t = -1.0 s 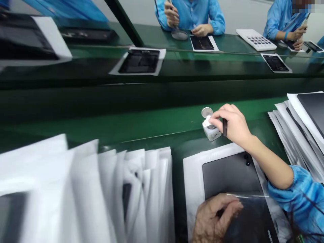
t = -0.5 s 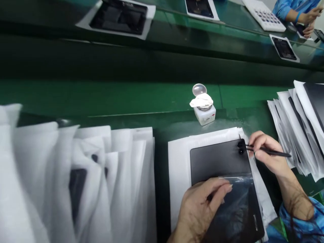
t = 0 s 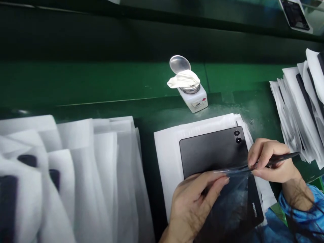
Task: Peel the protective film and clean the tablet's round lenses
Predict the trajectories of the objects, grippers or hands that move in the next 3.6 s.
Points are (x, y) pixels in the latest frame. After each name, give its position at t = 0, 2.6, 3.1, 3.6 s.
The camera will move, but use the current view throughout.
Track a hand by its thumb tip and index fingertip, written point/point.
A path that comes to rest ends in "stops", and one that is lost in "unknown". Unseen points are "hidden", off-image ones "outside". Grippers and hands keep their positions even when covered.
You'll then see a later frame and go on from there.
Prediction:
black tweezers: (273, 161) (260, 143) (261, 143) (279, 164)
clear plastic film sheet: (230, 189) hidden hidden (234, 178)
right hand: (249, 178)/(260, 177) (249, 138)/(256, 145) (251, 137)/(257, 144) (257, 177)/(266, 176)

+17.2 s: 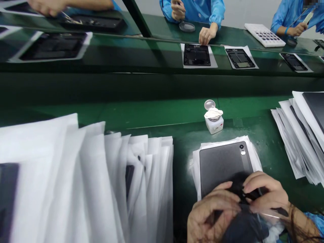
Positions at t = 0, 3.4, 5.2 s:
black tweezers: (263, 201) (261, 148) (258, 164)
right hand: (252, 213)/(248, 219) (248, 144)/(255, 149) (249, 155)/(253, 149)

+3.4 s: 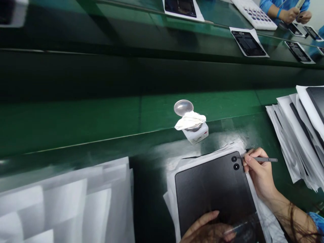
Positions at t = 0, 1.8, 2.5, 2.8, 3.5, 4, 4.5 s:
black tweezers: (260, 159) (258, 181) (252, 165) (274, 220) (285, 205) (288, 194) (290, 200)
right hand: (245, 157)/(253, 161) (246, 169)/(250, 161) (244, 157)/(237, 151) (249, 211)/(241, 189) (266, 224)/(269, 214) (276, 221)/(279, 207) (267, 219)/(274, 214)

